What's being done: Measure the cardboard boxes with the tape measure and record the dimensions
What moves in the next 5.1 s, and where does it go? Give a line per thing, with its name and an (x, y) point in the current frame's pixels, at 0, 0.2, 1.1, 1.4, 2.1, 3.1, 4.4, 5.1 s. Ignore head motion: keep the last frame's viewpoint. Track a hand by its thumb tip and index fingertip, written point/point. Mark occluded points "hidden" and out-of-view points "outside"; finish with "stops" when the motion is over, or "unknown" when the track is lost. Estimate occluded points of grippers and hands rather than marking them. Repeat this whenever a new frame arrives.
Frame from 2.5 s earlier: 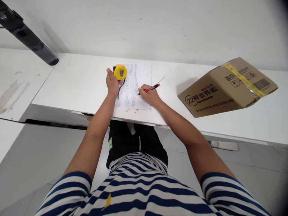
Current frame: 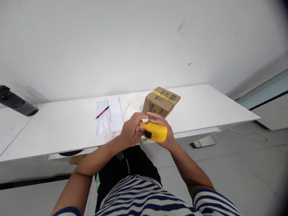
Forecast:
yellow tape measure: (154, 132) (172, 131) (190, 106) (186, 103) (186, 102) (181, 120) (178, 86) (181, 87)
left hand: (145, 126)/(149, 118) (164, 121)/(154, 128) (158, 85)/(151, 91) (160, 86)/(150, 93) (158, 87)/(150, 92) (175, 113)/(163, 122) (158, 102)/(153, 112) (157, 103)/(154, 111)
right hand: (146, 133)/(150, 121) (160, 135)/(167, 125) (186, 108)/(196, 101) (181, 107)/(189, 98) (181, 106)/(189, 98) (174, 126)/(183, 113) (180, 84)/(174, 86) (183, 87)/(181, 84)

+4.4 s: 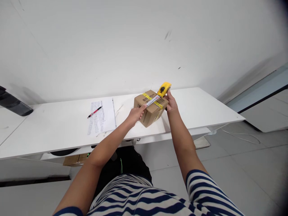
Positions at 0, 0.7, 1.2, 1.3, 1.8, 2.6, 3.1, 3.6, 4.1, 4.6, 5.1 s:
yellow tape measure: (164, 89) (167, 90) (146, 105) (145, 106) (146, 128) (144, 125) (158, 120) (159, 105) (161, 118) (156, 114) (154, 102)
cardboard box with yellow tape: (151, 108) (151, 108) (124, 117) (123, 118) (119, 115) (130, 115) (136, 108) (137, 108) (133, 116) stops
left hand: (146, 104)/(142, 113) (146, 105)/(142, 112) (114, 112)/(108, 118) (111, 114)/(105, 119) (125, 126)/(118, 136) (123, 123)/(115, 110) (125, 108)/(121, 104) (123, 103)/(127, 101) (117, 126)/(120, 128) (121, 119)/(117, 127) (119, 112)/(114, 119)
right hand: (167, 88)/(162, 89) (170, 90)/(169, 87) (151, 107)/(153, 101) (149, 109)/(151, 102) (144, 135)/(152, 121) (145, 129)/(140, 117) (162, 121)/(158, 118) (162, 101)/(154, 106) (167, 121)/(156, 110) (152, 122)/(163, 104) (151, 107)/(157, 97)

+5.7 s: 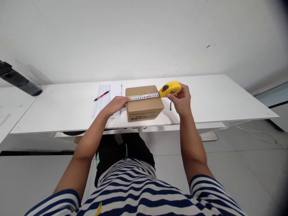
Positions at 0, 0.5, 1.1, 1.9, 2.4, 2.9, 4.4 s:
yellow tape measure: (171, 89) (171, 91) (172, 90) (161, 118) (108, 142) (101, 110) (117, 108)
red and black pen: (102, 96) (102, 96) (102, 96) (102, 96) (102, 96) (102, 96) (139, 108)
cardboard box with yellow tape: (144, 103) (144, 103) (144, 103) (144, 103) (144, 103) (151, 98) (163, 90)
left hand: (130, 97)/(123, 105) (131, 97)/(124, 106) (130, 97)/(124, 106) (121, 116)/(113, 125) (99, 135)/(106, 130) (102, 105)/(105, 104) (117, 106)/(111, 103)
right hand: (166, 96)/(174, 84) (167, 97)/(175, 85) (167, 98)/(176, 85) (154, 125)/(166, 109) (111, 145)/(107, 140) (138, 117)/(142, 106) (128, 104)/(129, 111)

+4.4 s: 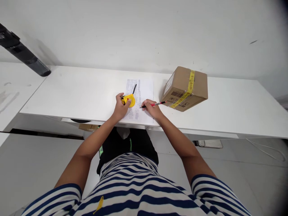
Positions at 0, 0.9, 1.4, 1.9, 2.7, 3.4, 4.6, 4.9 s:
yellow tape measure: (129, 101) (137, 89) (137, 89) (137, 89) (137, 89) (138, 89) (133, 70) (157, 70)
red and black pen: (153, 104) (153, 100) (151, 100) (151, 100) (151, 100) (152, 99) (136, 99) (136, 99)
cardboard box with yellow tape: (185, 89) (185, 89) (185, 89) (185, 89) (185, 89) (185, 89) (180, 86) (167, 94)
left hand: (129, 99)/(123, 94) (138, 87)/(134, 82) (138, 87)/(134, 83) (138, 87)/(134, 83) (139, 88)/(134, 83) (138, 89)/(132, 83) (133, 60)/(121, 60) (160, 62)/(146, 58)
right hand: (143, 99)/(142, 105) (142, 96)/(147, 104) (140, 98)/(146, 106) (141, 98)/(146, 106) (141, 98)/(146, 106) (143, 99)/(148, 106) (184, 90)/(188, 85) (174, 97)/(177, 90)

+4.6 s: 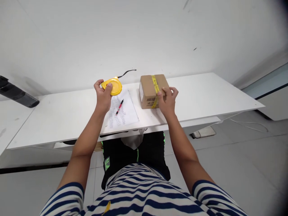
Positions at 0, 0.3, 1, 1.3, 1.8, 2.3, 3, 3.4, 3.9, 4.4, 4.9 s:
yellow tape measure: (112, 87) (131, 83) (160, 97) (163, 97) (182, 82) (168, 87) (147, 109) (151, 105) (162, 112) (162, 117) (168, 109)
cardboard box with yellow tape: (153, 91) (144, 99) (147, 99) (147, 99) (147, 99) (147, 99) (147, 99) (147, 99) (147, 99) (145, 98) (150, 94)
left hand: (110, 80)/(102, 81) (130, 77)/(120, 76) (155, 90)/(148, 91) (153, 83)/(147, 92) (133, 86)/(127, 93) (140, 92)/(131, 97) (141, 73)/(139, 77) (142, 80)/(140, 85) (154, 84)/(147, 89) (145, 105)/(144, 87) (144, 90)/(141, 88)
right hand: (157, 93)/(161, 89) (151, 101)/(152, 95) (167, 96)/(174, 84) (156, 104)/(168, 84) (174, 89)/(177, 85) (164, 91)/(166, 89) (145, 113)/(157, 111) (144, 107)/(155, 107) (153, 115)/(168, 109) (155, 116)/(160, 113) (163, 109)/(165, 106)

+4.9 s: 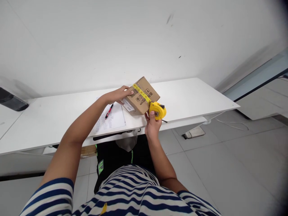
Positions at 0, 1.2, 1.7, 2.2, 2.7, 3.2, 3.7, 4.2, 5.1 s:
yellow tape measure: (158, 110) (172, 85) (162, 89) (175, 82) (104, 120) (98, 104) (100, 105) stops
red and black pen: (109, 111) (109, 111) (109, 111) (109, 111) (109, 111) (108, 112) (124, 109) (122, 110) (122, 111)
cardboard box with yellow tape: (140, 97) (140, 103) (140, 103) (144, 103) (138, 101) stops
left hand: (135, 93)/(132, 92) (121, 88)/(116, 93) (130, 93)/(124, 100) (126, 90)/(128, 103) (99, 117)/(104, 118) (102, 102)/(95, 103) (105, 103)/(98, 103) stops
right hand: (152, 110)/(155, 108) (171, 89)/(176, 82) (160, 91)/(164, 84) (168, 91)/(183, 78) (110, 130)/(107, 112) (113, 110)/(111, 110) (118, 107)/(121, 109) (113, 109)/(120, 115) (114, 111)/(120, 115)

